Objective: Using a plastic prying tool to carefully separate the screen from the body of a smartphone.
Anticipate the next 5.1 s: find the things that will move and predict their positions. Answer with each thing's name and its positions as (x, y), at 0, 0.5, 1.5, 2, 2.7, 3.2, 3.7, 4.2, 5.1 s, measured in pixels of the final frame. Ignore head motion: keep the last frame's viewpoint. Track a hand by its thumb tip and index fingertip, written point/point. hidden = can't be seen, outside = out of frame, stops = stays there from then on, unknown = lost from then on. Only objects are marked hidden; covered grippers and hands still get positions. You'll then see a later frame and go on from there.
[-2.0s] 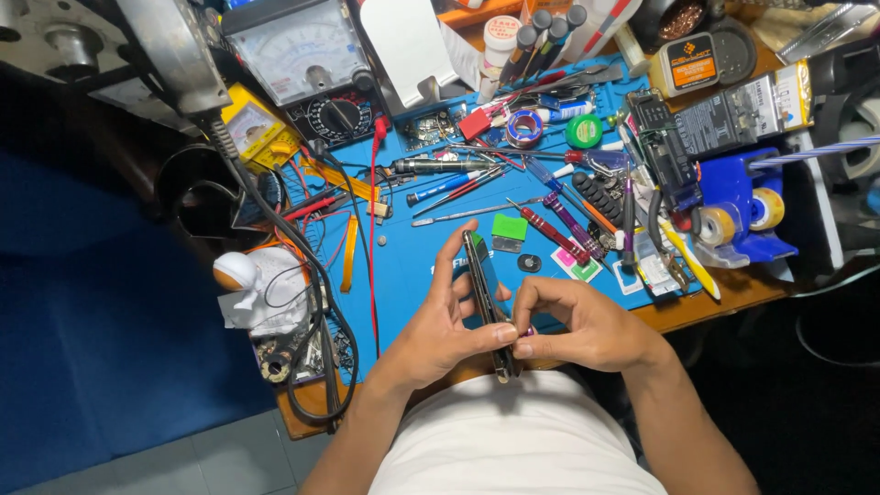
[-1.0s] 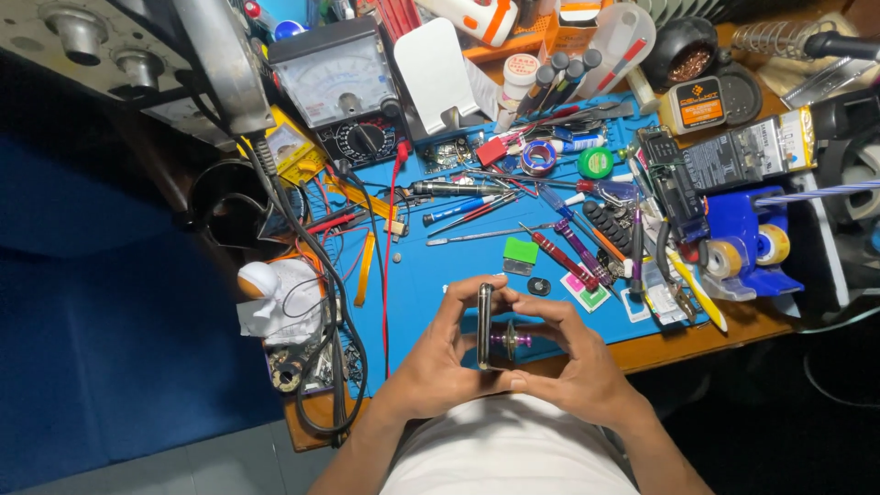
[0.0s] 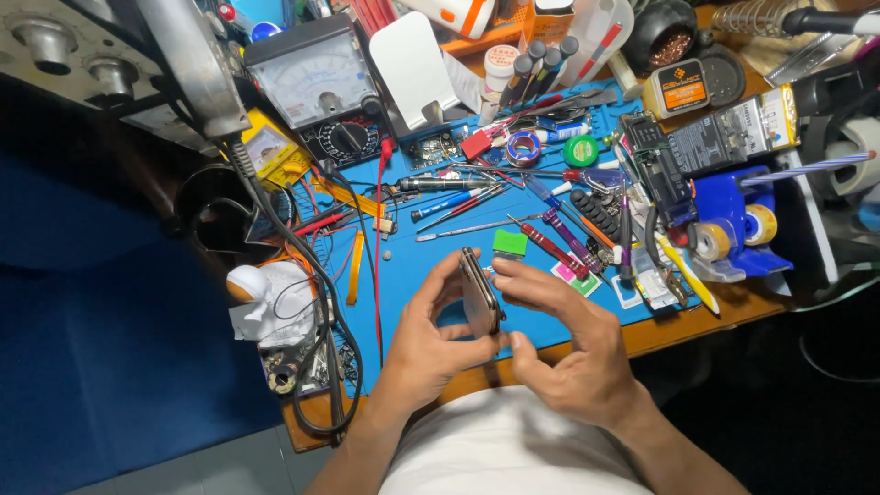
gold smartphone: (480, 294) (482, 296) (505, 311) (517, 316) (522, 327) (522, 322) (520, 313) (519, 309) (508, 306)
left hand: (507, 336)/(476, 251) (500, 331)/(480, 250) (505, 351)/(504, 262) (511, 354)/(515, 269) (520, 365)/(526, 277) (518, 369)/(527, 285) (527, 364)/(521, 264) (530, 358)/(527, 281) (518, 351)/(511, 276)
right hand: (516, 335)/(500, 284) (508, 322)/(500, 292) (544, 339)/(543, 331) (560, 355)/(539, 299) (539, 372)/(530, 278) (537, 363)/(529, 278) (529, 352)/(524, 264) (530, 340)/(525, 258) (578, 405)/(614, 392)

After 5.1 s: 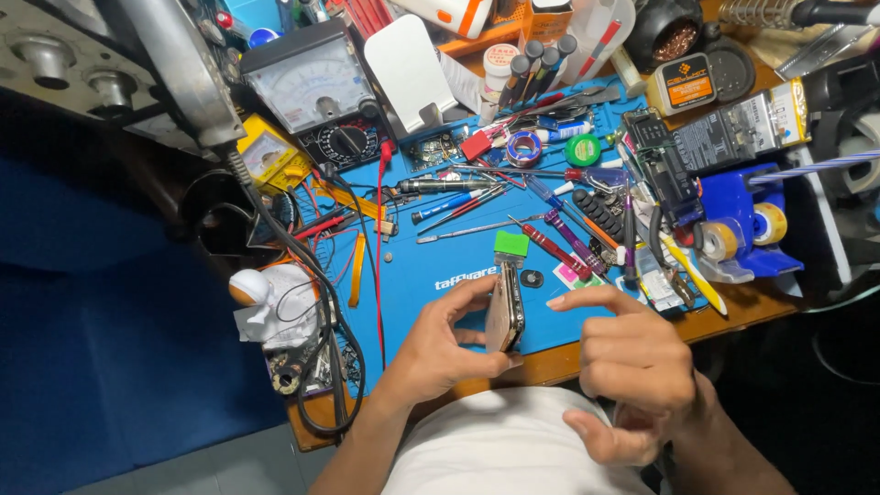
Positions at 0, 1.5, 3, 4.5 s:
gold smartphone: (505, 309) (516, 324) (493, 283) (486, 281)
left hand: (513, 355)/(508, 279) (521, 377)/(530, 294) (509, 288)/(511, 249) (490, 292)/(503, 246)
right hand: (567, 413)/(605, 399) (564, 484)/(607, 434) (535, 318)/(527, 294) (527, 380)/(518, 288)

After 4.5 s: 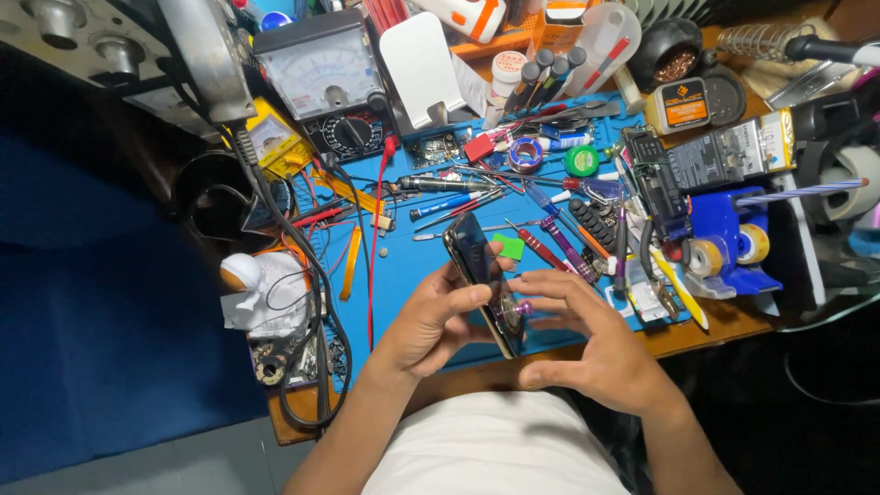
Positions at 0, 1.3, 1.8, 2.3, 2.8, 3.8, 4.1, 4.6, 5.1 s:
gold smartphone: (483, 281) (491, 287) (495, 285) (500, 285) (505, 282) (507, 281) (503, 285) (492, 285) (479, 260)
left hand: (488, 291)/(500, 248) (501, 286)/(491, 236) (497, 285)/(497, 244) (498, 289)/(500, 247) (498, 288)/(494, 234) (489, 286)/(487, 231) (479, 297)/(479, 236) (465, 304)/(462, 233) (470, 256)/(467, 207)
right hand: (519, 380)/(515, 289) (525, 365)/(518, 295) (545, 357)/(532, 291) (556, 355)/(539, 291) (560, 352)/(542, 289) (564, 351)/(535, 300) (570, 346)/(541, 300) (559, 344)/(538, 301) (560, 310)/(555, 282)

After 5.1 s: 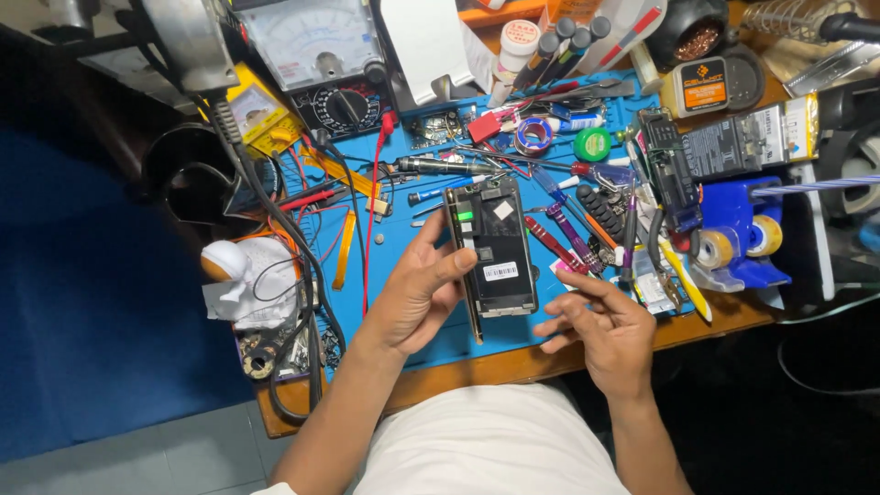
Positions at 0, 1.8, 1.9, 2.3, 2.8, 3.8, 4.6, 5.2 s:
left hand: (481, 250)/(474, 194) (464, 229)/(467, 187) (464, 238)/(472, 195) (467, 232)/(473, 197) (467, 220)/(475, 191) (476, 237)/(483, 199) (481, 244)/(490, 197) (469, 231)/(479, 187)

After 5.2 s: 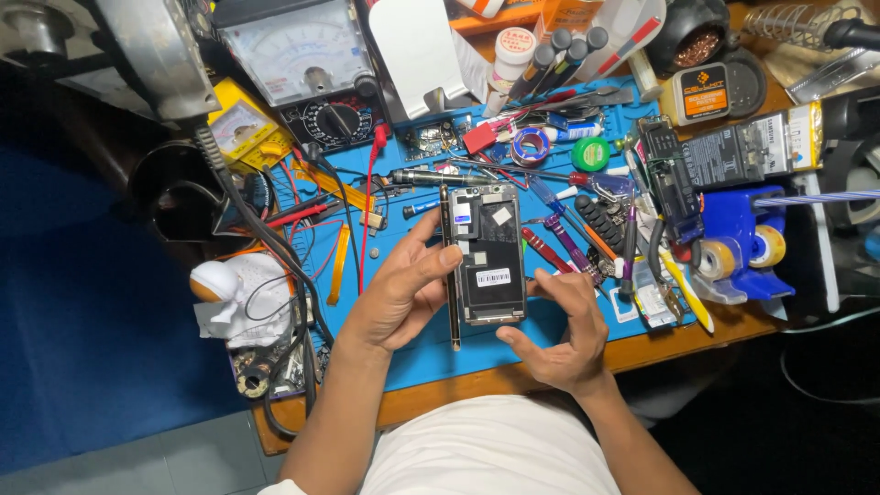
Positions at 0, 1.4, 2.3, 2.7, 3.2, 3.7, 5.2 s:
left hand: (462, 249)/(472, 200) (468, 262)/(481, 203) (473, 290)/(480, 210) (470, 287)/(479, 210) (470, 281)/(481, 209) (467, 283)/(478, 209) (464, 265)/(480, 204)
right hand: (498, 327)/(542, 271) (521, 308)/(521, 284) stops

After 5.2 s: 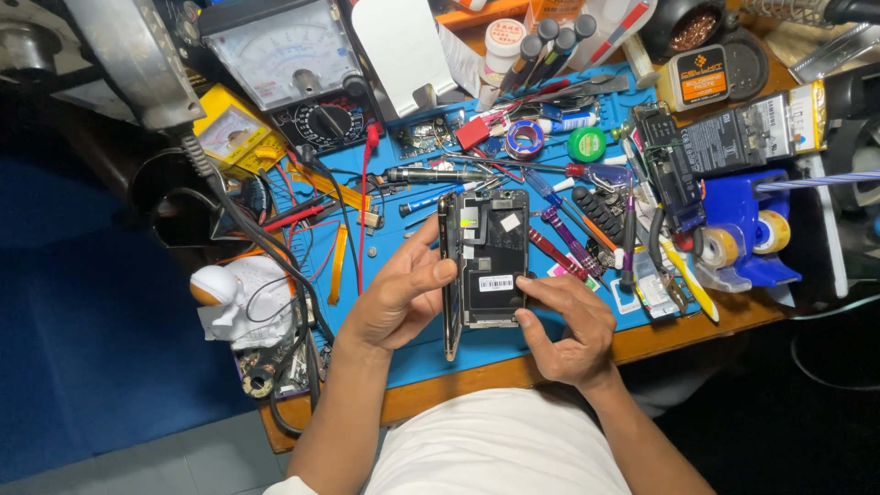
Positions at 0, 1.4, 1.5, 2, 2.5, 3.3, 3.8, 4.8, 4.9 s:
left hand: (457, 263)/(474, 200) (435, 251)/(481, 209) (435, 249)/(481, 208) (437, 248)/(482, 207) (438, 232)/(484, 204) (437, 234)/(482, 208) (433, 238)/(476, 207) (445, 258)/(494, 224) (442, 260)/(492, 228)
right hand: (520, 305)/(517, 280) (524, 322)/(539, 292) (522, 319)/(538, 293) (541, 318)/(547, 286) (545, 312)/(544, 283) (545, 311)/(542, 285) (527, 326)/(517, 311) (494, 379)/(501, 270) (493, 380)/(503, 268)

